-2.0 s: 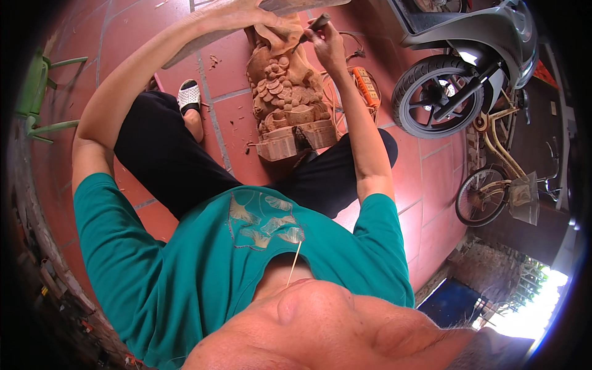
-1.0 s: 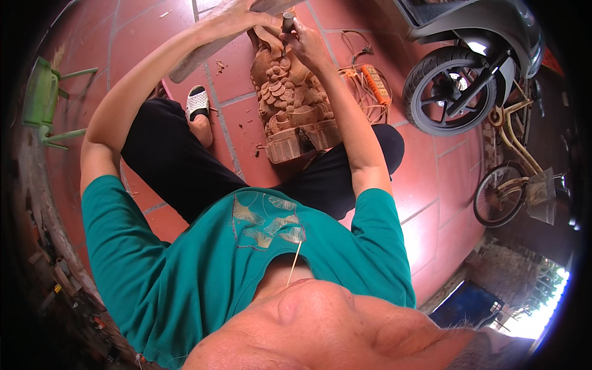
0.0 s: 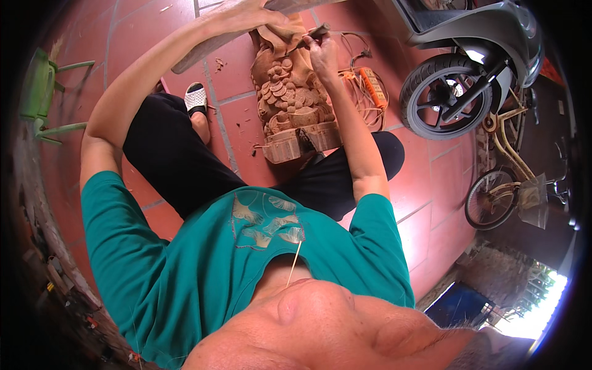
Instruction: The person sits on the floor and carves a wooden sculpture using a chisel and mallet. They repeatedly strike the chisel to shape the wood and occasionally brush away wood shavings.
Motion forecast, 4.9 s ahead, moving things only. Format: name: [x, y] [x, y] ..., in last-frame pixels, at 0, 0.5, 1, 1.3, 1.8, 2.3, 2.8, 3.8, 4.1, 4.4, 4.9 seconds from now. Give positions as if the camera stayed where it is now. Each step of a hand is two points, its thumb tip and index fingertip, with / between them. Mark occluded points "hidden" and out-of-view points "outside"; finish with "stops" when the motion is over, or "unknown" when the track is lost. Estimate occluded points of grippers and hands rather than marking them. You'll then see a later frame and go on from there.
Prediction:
flat wooden mallet: [254, 14] [257, 16] [259, 18] [260, 17] [261, 17] [258, 16] [267, 20] [269, 18] [269, 18] [270, 19] [277, 25]
carving chisel: [312, 36] [307, 30] [305, 30] [302, 30] [297, 31] [295, 28] [311, 42] [313, 32] [312, 32] [309, 34] [306, 37]
left hand: [289, 20]/outside [282, 25]/outside [284, 27]/outside [285, 27]/outside [289, 28]/outside [290, 25]/outside [290, 33]/outside [296, 26]/outside [298, 30]/outside [292, 36]/outside [287, 33]/[310, 0]
right hand: [305, 36]/[308, 33] [298, 34]/[307, 30] [296, 31]/[305, 28] [293, 32]/[303, 28] [290, 33]/[299, 28] [287, 34]/[296, 29] [299, 45]/[307, 40] [303, 35]/[312, 32] [300, 36]/[311, 34] [297, 37]/[309, 35] [295, 38]/[305, 33]

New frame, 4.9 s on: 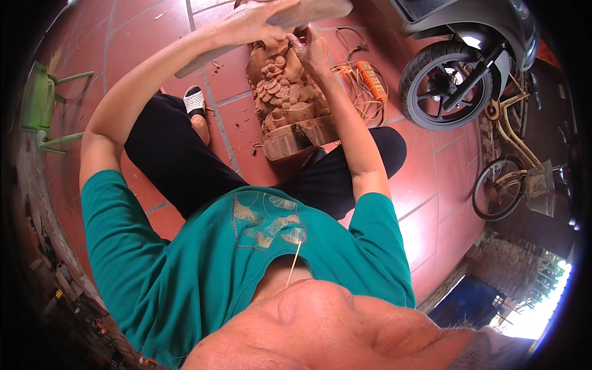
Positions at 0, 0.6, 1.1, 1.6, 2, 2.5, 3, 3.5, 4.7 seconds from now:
flat wooden mallet: [266, 23] [278, 37] [276, 26] [276, 25] [274, 32] [280, 24] [279, 32] [279, 44] [277, 47]
carving chisel: [298, 34] [302, 48] [307, 42] [306, 42] [311, 49] [314, 52] [309, 52] [304, 58] [300, 60]
left hand: [277, 31]/outside [285, 48]/[307, 14] [285, 37]/[310, 1] [290, 35]/outside [282, 44]/[302, 11] [296, 39]/[315, 0] [293, 49]/[320, 14] [282, 53]/[318, 26] [283, 53]/[321, 27]
right hand: [287, 36]/[297, 29] [292, 49]/[297, 47] [292, 45]/[298, 44] [292, 47]/[299, 46] [297, 48]/[301, 49] [300, 52]/[303, 54] [295, 53]/[299, 54] [294, 56]/[295, 52] [289, 60]/[296, 57]

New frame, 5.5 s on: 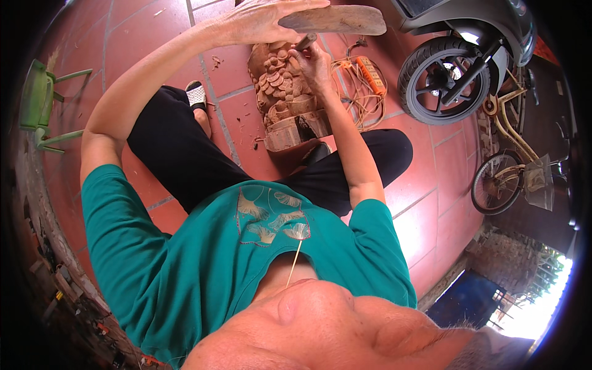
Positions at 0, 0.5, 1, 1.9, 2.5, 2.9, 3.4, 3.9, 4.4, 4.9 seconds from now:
flat wooden mallet: [281, 23] [282, 26] [274, 25] [280, 23] [283, 25] [270, 30] [275, 23] [277, 24] [267, 24] [262, 19]
carving chisel: [302, 44] [299, 45] [292, 51] [303, 43] [301, 45] [311, 46] [302, 44] [301, 46] [313, 44] [288, 37]
left hand: [288, 41]/[327, 9] [287, 41]/[319, 9] [287, 41]/[312, 5] [293, 45]/[330, 10] [284, 44]/[329, 19] [267, 42]/[310, 18] [287, 44]/[322, 8] [293, 44]/[326, 6] [278, 37]/[318, 4] [273, 34]/outside
right hand: [289, 51]/[297, 44] [289, 50]/[297, 42] [286, 55]/[289, 47] [290, 48]/[299, 42] [290, 49]/[299, 42] [302, 45]/[309, 43] [288, 49]/[298, 39] [286, 50]/[298, 40] [300, 45]/[310, 41] [276, 41]/[286, 36]

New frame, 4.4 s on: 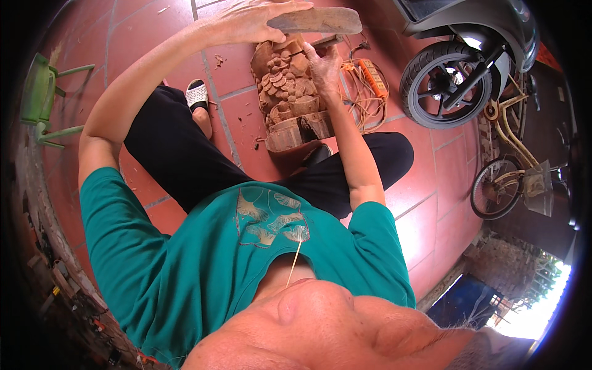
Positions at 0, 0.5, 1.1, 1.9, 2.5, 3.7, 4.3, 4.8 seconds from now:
flat wooden mallet: [272, 24] [267, 19] [254, 12] [250, 21] [250, 13] [255, 15] [258, 14] [260, 12]
carving chisel: [316, 45] [292, 38] [287, 32] [283, 34] [299, 32] [310, 30] [307, 32] [305, 32]
left hand: [283, 38]/[323, 6] [278, 34]/outside [266, 29]/outside [262, 27]/outside [281, 25]/outside [279, 27]/outside [289, 30]/outside [290, 24]/outside
right hand: [303, 47]/[313, 42] [280, 42]/[290, 37] [275, 40]/[287, 34] [274, 38]/[284, 31] [289, 37]/[297, 32] [297, 36]/[302, 32] stops

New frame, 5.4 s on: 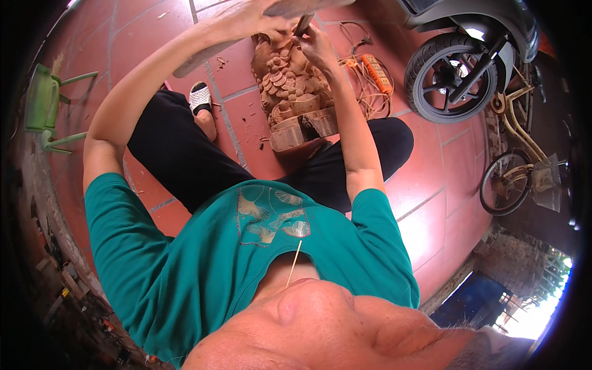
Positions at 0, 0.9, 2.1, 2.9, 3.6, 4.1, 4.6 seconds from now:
flat wooden mallet: [261, 16] [223, 31] [234, 25] [231, 27] [226, 26] stops
carving chisel: [300, 31] [299, 38] [287, 35] [284, 35] [282, 38] [281, 40] [278, 42]
left hand: [292, 26]/outside [261, 18]/outside [280, 22]/outside [272, 23]/outside [261, 26]/outside [260, 29]/outside [266, 30]/outside
right hand: [292, 37]/[295, 29] [290, 44]/[292, 34] [283, 43]/[283, 34] [277, 45]/[279, 35] [275, 48]/[277, 36] [273, 50]/[278, 36] [271, 53]/[276, 38]

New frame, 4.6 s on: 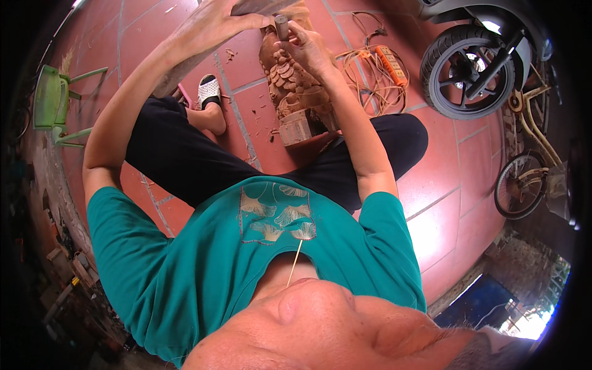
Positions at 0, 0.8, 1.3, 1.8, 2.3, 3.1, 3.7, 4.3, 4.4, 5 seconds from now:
flat wooden mallet: [222, 24] [229, 31] [221, 29] [212, 26] [213, 26] [208, 27] [219, 25] [218, 24] [217, 25] [231, 30]
carving chisel: [283, 32] [297, 29] [299, 27] [301, 26] [287, 28] [271, 24] [281, 29] [292, 32] stops
left hand: [263, 21]/outside [249, 36]/outside unknown
right hand: [276, 45]/[280, 28] [285, 41]/[291, 29] [284, 35]/[294, 27] [287, 28]/[293, 26] [274, 34]/[285, 24] [263, 37]/[275, 25] [270, 39]/[280, 26] [280, 41]/[286, 33] stops

